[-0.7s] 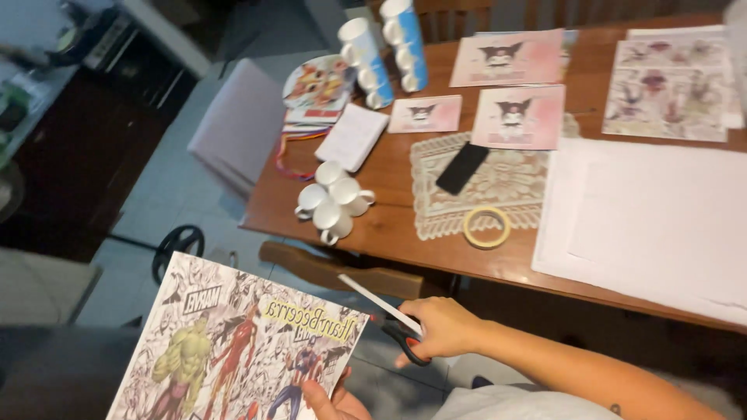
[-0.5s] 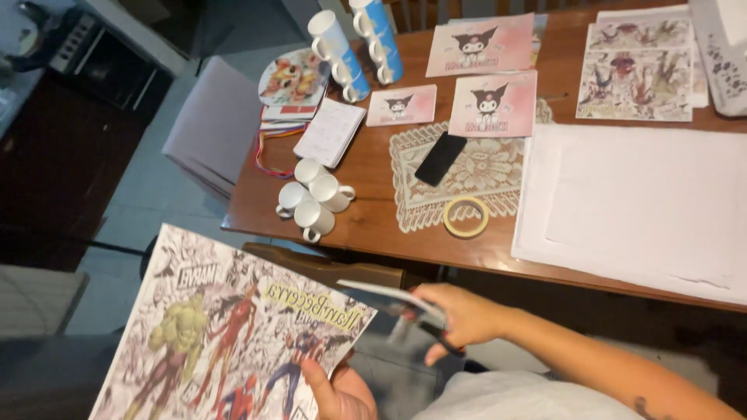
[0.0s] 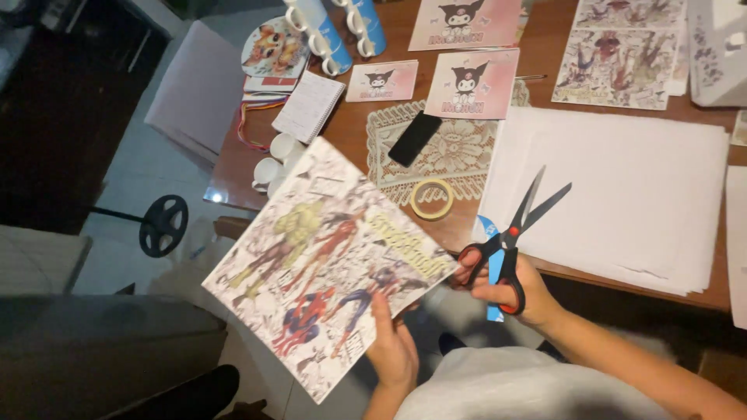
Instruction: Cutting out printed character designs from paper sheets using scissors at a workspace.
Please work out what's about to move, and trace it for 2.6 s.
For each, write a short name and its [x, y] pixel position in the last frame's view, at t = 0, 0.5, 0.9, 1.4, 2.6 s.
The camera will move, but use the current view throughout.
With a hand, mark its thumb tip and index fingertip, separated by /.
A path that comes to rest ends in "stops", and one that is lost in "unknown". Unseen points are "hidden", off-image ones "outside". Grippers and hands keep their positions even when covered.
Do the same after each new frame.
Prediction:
Marvel superhero printed sheet: [330, 268] [625, 241] outside outside outside
black and red scissors: [511, 237] outside outside outside [672, 240]
blue and white paper strip: [495, 266] outside outside outside hidden
left hand: [379, 299]/[351, 287] [528, 249]/[548, 237] [722, 264]/[714, 266] outside [526, 246]/[523, 241]
right hand: [474, 295]/[468, 263] outside outside outside [686, 269]/[681, 267]

